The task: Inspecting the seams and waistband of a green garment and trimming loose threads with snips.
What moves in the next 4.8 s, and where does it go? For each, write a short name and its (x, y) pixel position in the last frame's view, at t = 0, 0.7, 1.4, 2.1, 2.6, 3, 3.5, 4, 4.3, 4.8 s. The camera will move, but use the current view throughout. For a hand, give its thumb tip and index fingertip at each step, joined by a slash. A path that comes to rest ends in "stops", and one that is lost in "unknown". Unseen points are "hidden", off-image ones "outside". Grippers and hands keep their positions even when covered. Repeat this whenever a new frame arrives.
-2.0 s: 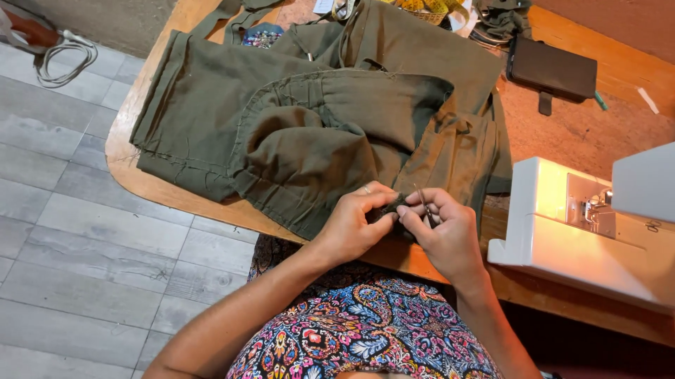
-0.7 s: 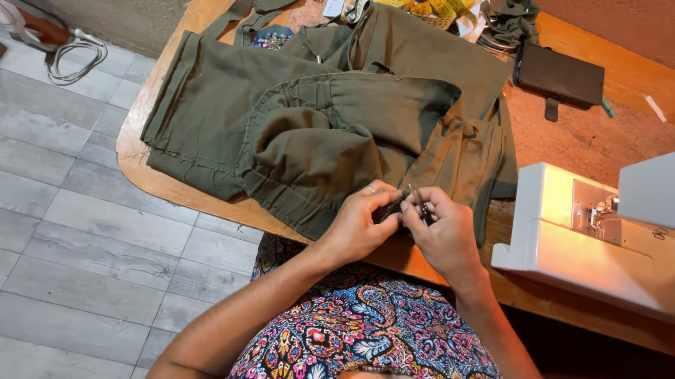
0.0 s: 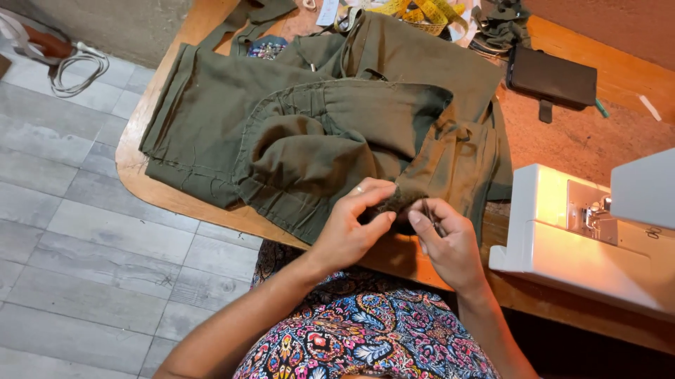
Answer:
olive green garment: (353, 148) (358, 142) (358, 141) (358, 143) (357, 143) (357, 144) (361, 140) (363, 136) (366, 136) (373, 135)
black thread snips: (433, 222) (430, 218) (427, 218) (434, 221) (437, 219) (437, 218) (432, 206) (428, 210) (426, 213) (430, 218)
left hand: (393, 211)/(401, 190) (371, 208)/(384, 190) (377, 209)/(378, 205) (396, 219)/(392, 217) (399, 223)/(393, 223) (400, 225)/(393, 224) (390, 221)/(390, 219) (388, 223)/(385, 217) (393, 225)/(386, 223) (396, 219)/(392, 219)
right hand: (416, 212)/(409, 211) (395, 218)/(397, 212) (393, 219)/(394, 215) (398, 223)/(401, 222) (404, 225)/(403, 222) (408, 225)/(403, 225) (400, 220)/(401, 222) (398, 220)/(394, 219) (398, 221)/(394, 219) (403, 220)/(404, 218)

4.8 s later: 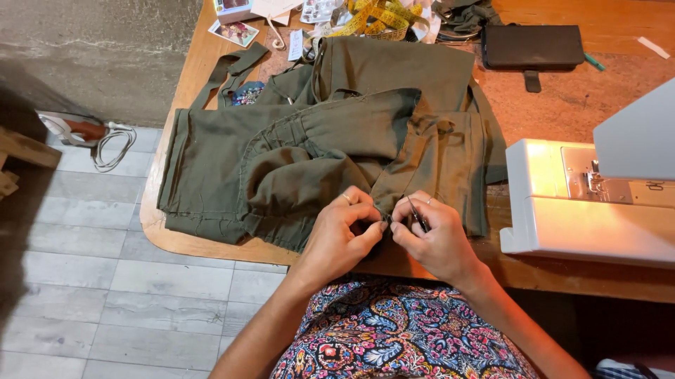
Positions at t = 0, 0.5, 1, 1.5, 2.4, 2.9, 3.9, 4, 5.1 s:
black thread snips: (419, 218) (419, 205) (410, 202) (421, 222) (413, 212) (419, 213) (418, 252) (419, 253) (410, 240)
right hand: (394, 225)/(393, 223) (390, 223)/(390, 222) (387, 217)/(384, 212) (392, 229)/(396, 221) (387, 224)/(388, 223) (396, 222)/(397, 220) (408, 232)/(400, 254) (407, 231)/(401, 253) (397, 237)/(399, 247)

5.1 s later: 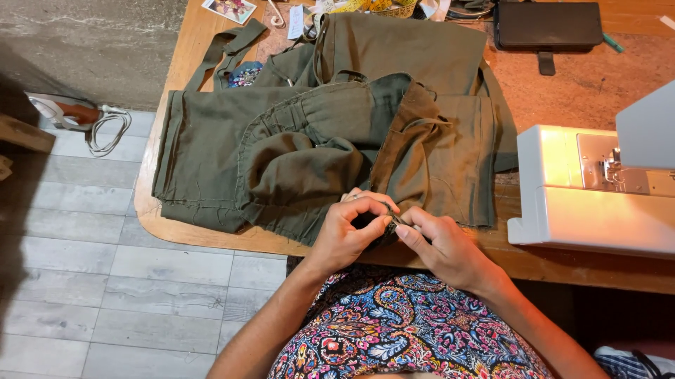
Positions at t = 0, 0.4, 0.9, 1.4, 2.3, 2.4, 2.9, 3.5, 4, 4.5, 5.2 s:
black thread snips: (415, 231) (416, 231) (415, 231) (416, 232) (417, 234) (417, 233) (415, 236) (420, 225) (425, 216) (419, 209) (440, 250)
right hand: (401, 227)/(403, 238) (402, 225)/(406, 246) (400, 226)/(406, 243) (398, 225)/(406, 240) (397, 225)/(405, 239) (397, 226)/(405, 238) (397, 228)/(404, 240) (411, 232)/(408, 241) (401, 227)/(398, 228) (401, 223)/(404, 226) (432, 224)/(406, 241)

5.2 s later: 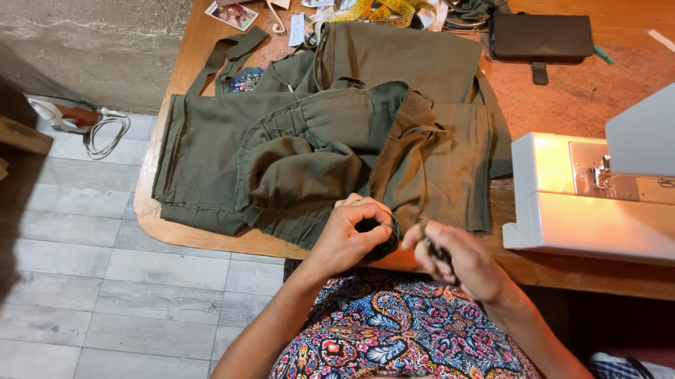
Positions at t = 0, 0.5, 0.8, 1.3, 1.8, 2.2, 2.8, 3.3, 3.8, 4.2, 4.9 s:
black thread snips: (438, 253) (421, 256) (422, 256) (421, 256) (421, 257) (421, 258) (420, 257) (420, 226) (415, 221) stops
left hand: (389, 230)/(390, 231) (390, 228)/(388, 232) (390, 228)/(388, 232) (391, 227)/(388, 231) (390, 227)/(389, 232) (391, 227)/(389, 230) (390, 228)/(388, 231) (392, 234)/(389, 236) (380, 235)/(380, 235) (381, 234)/(378, 238) (373, 226)/(372, 229)
right hand: (430, 227)/(404, 244) (410, 234)/(407, 260) (409, 232)/(407, 258) (407, 232)/(409, 257) (407, 233)/(409, 258) (406, 234)/(408, 259) (405, 236)/(409, 259) (402, 230)/(399, 233) (401, 230)/(398, 231) (394, 231)/(392, 232) (391, 224)/(389, 222)

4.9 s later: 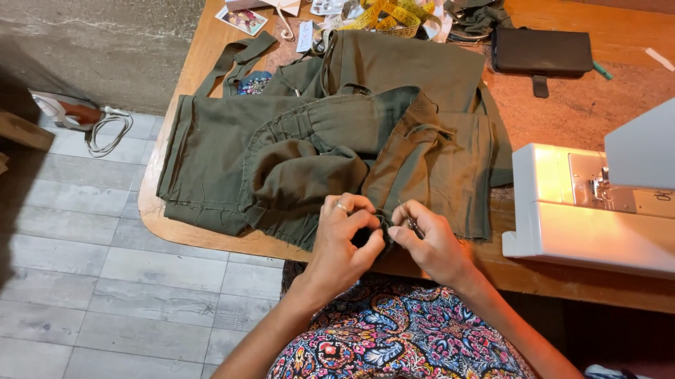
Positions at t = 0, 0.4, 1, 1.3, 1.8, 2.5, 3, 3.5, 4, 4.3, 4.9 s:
black thread snips: (413, 226) (414, 226) (405, 240) (415, 225) (411, 234) (420, 227) (431, 225) (431, 203) (431, 215) (428, 205) (434, 223)
left hand: (376, 230)/(374, 232) (370, 236)/(372, 236) (374, 235)/(369, 219) (377, 226)/(378, 215) (380, 232)/(367, 227) (382, 229)/(368, 224) (393, 229)/(389, 224) (394, 213)/(399, 214) (391, 204)/(387, 228) (389, 207)/(387, 223) (393, 207)/(392, 221)
right hand: (393, 228)/(391, 227) (399, 225)/(393, 228) (390, 235)/(388, 237) (401, 226)/(395, 228) (396, 232)/(398, 233) (394, 225)/(405, 235) (411, 220)/(413, 215) (413, 207)/(409, 206) (410, 213)/(410, 208) (411, 204)/(407, 208) (411, 219)/(410, 212)

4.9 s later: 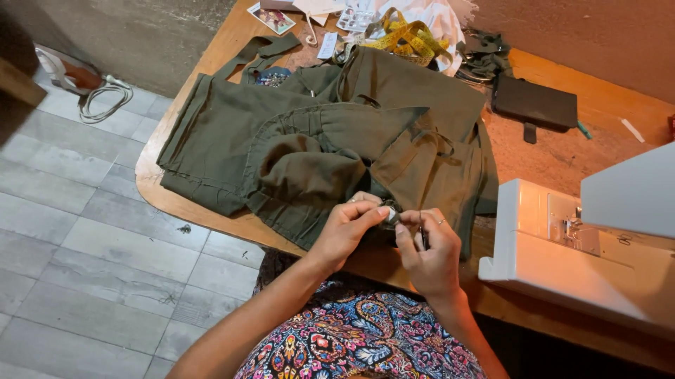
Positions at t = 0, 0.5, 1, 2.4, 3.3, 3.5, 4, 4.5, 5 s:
black thread snips: (424, 234) (427, 222) (428, 230) (414, 224) (408, 231) (417, 233) (415, 229) (419, 221) (428, 221)
left hand: (388, 212)/(385, 225) (390, 216)/(391, 226) (387, 224)/(379, 227) (379, 214)/(379, 202) (378, 243)/(361, 244) (380, 244)/(371, 243) (382, 236)/(375, 244) (381, 222)/(385, 227) (382, 215)/(386, 211)
right hand: (403, 226)/(403, 220) (408, 228)/(405, 221) (400, 225)/(405, 216) (391, 229)/(389, 227) (387, 238)/(386, 214) (390, 237)/(399, 227) (393, 228)/(402, 229) (403, 232)/(408, 218) (404, 223)/(406, 212)

